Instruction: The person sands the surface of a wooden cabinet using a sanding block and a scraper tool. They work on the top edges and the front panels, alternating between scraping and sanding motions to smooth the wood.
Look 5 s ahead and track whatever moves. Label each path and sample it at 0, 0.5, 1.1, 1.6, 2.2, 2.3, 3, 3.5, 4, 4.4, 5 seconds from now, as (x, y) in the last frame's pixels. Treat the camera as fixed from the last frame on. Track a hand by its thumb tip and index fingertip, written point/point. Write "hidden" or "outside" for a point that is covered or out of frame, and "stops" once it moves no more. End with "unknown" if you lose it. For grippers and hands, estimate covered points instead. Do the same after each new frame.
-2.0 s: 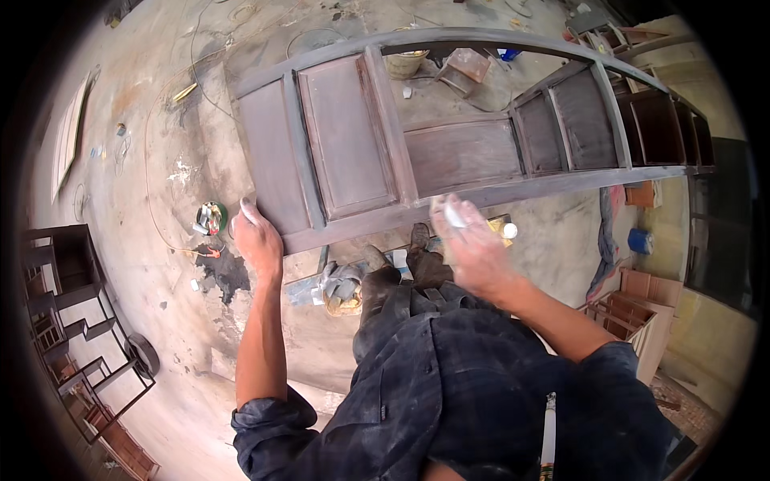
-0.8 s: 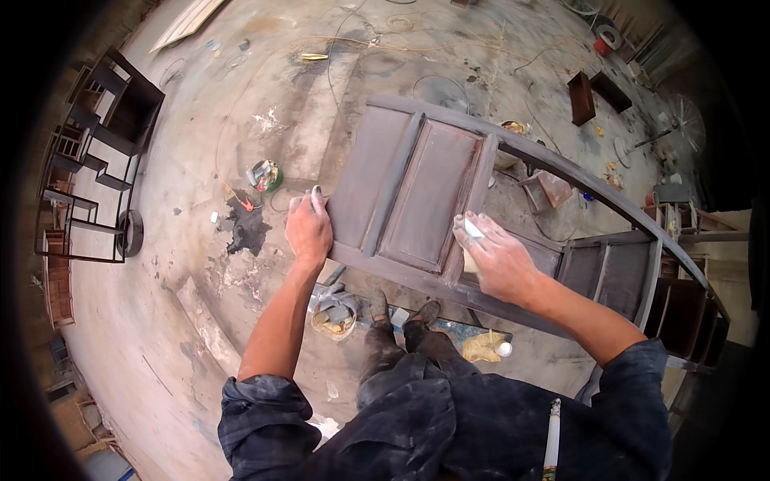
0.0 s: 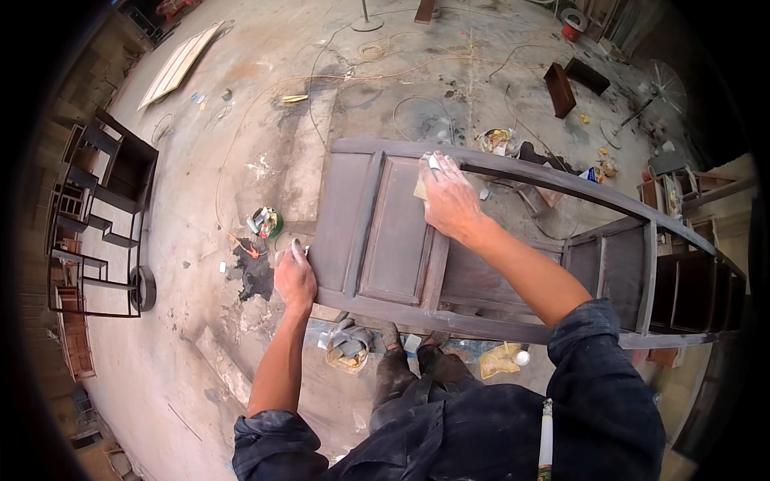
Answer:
grey-blue sandpaper sheet: (421, 186) (464, 184) (534, 193) (459, 162) (420, 171) (399, 228) (418, 376) (460, 363) (367, 191) (357, 189) (346, 186)
yellow-handled scraper: (434, 165) (476, 169) (549, 183) (466, 146) (462, 241) (461, 259) (445, 377) (468, 350) (490, 323) (538, 342) (518, 343)
left hand: (297, 242)/(299, 250) (296, 244)/(299, 253) (280, 247)/(282, 260) (291, 238)/(291, 250) (297, 235)/(295, 244) (297, 237)/(296, 245) (418, 370)/(423, 363) (440, 356)/(447, 349) (353, 199)/(346, 198) (344, 198)/(339, 197) (334, 195)/(329, 193)
right hand: (434, 191)/(429, 154) (472, 193)/(469, 158) (538, 207)/(547, 171) (462, 172)/(451, 141) (411, 187)/(400, 151) (398, 232)/(382, 196) (428, 375)/(434, 370) (435, 378)/(431, 363) (485, 345)/(485, 321) (541, 358)/(541, 323) (526, 358)/(504, 337)

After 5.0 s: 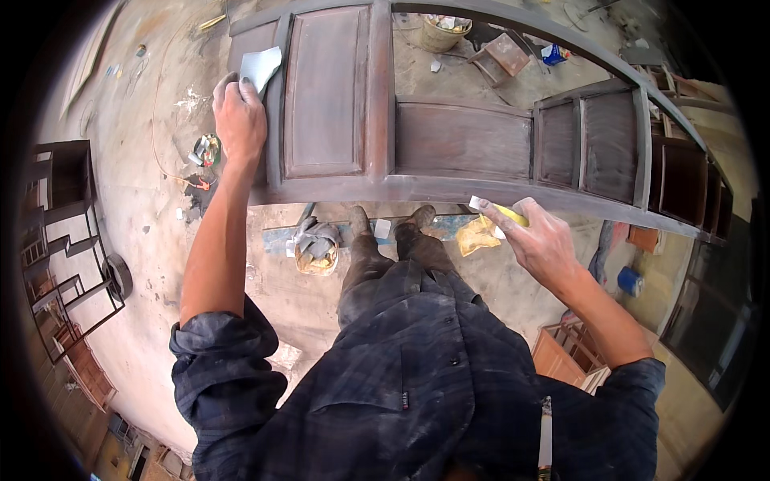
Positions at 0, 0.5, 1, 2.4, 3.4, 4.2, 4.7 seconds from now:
yellow-handled scraper: (503, 212) (498, 206) (509, 209) (502, 206) (376, 190) (394, 173) (374, 160)
left hand: (246, 80)/(243, 82) (244, 79)/(241, 82) (241, 81)/(239, 83) (245, 78)/(242, 79) (240, 86)/(248, 89) (235, 92)/(244, 99) (242, 87)/(247, 96)
right hand: (514, 230)/(484, 204) (511, 227)/(482, 201) (520, 223)/(505, 193) (519, 224)/(486, 200) (401, 204)/(356, 189) (410, 193)/(385, 149) (391, 179)/(356, 156)

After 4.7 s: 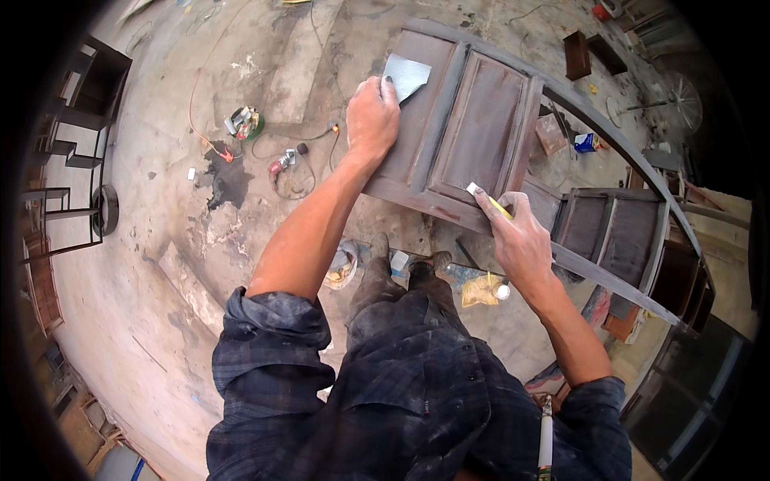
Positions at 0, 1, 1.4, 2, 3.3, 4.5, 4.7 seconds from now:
grey-blue sandpaper sheet: (405, 77) (367, 74) (356, 63) (455, 148) (657, 418) (536, 191) (517, 189)
yellow-handled scraper: (492, 203) (479, 229) (573, 295) (607, 295) (628, 289) (628, 287) (611, 300)
white cigarette: (546, 435) (546, 435) (546, 435) (546, 435) (546, 435) (509, 141) (481, 143)
left hand: (388, 79)/(381, 89) (354, 79)/(346, 81) (343, 70)/(336, 71) (453, 152)/(442, 135) (654, 407)/(662, 410) (535, 181)/(548, 153) (516, 179)/(526, 151)
right hand: (496, 223)/(482, 194) (476, 251)/(489, 222) (567, 300)/(588, 286) (605, 294)/(626, 281) (629, 288)/(635, 281) (621, 288)/(635, 277) (609, 301)/(622, 284)

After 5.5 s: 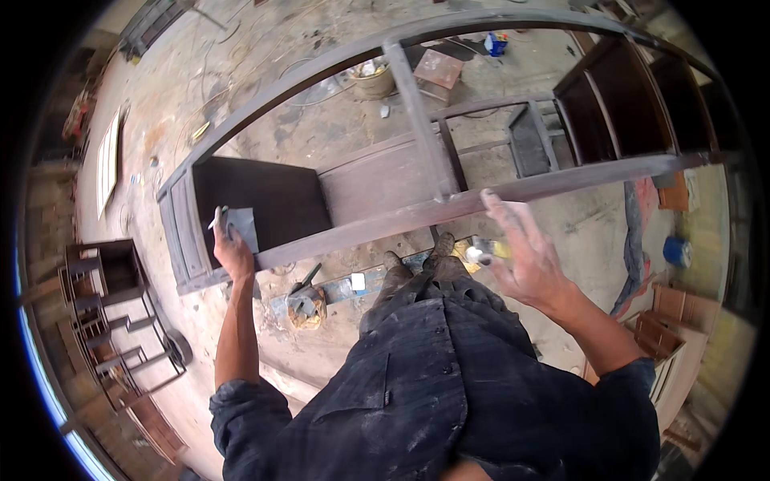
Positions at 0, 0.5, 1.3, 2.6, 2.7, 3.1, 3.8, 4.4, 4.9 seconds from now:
yellow-handled scraper: (491, 254) (482, 215) (476, 211) (451, 212) (436, 210) (471, 214) (473, 210) (472, 211) (465, 212)
right hand: (493, 246)/(482, 198) (501, 226)/(462, 213) (495, 222)/(457, 211) (472, 223)/(433, 209) (460, 221)/(426, 197) (472, 205)/(452, 195) (489, 223)/(454, 210) (492, 221)/(456, 212) (488, 222)/(447, 213)

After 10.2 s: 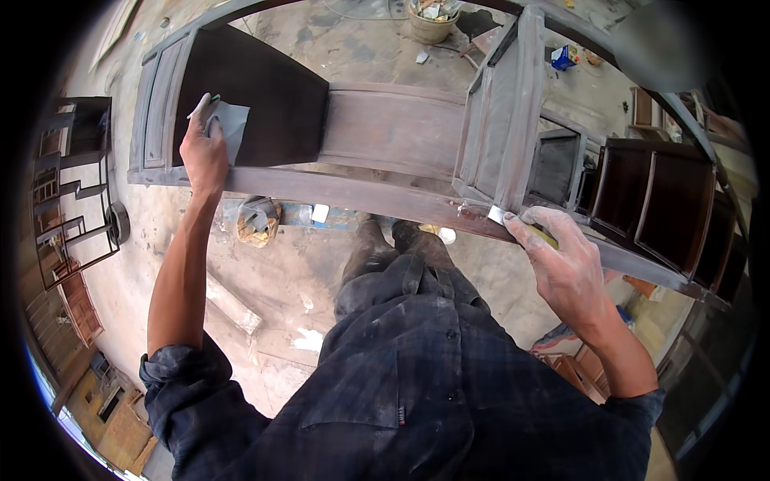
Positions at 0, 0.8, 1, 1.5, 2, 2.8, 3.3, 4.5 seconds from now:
yellow-handled scraper: (529, 230) (515, 222) (516, 220) (511, 225) (498, 223) stops
right hand: (536, 246)/(513, 219) (531, 244)/(503, 215) (531, 243)/(503, 214) (522, 248)/(493, 218) (503, 245)/(481, 215) (495, 244)/(479, 212) stops

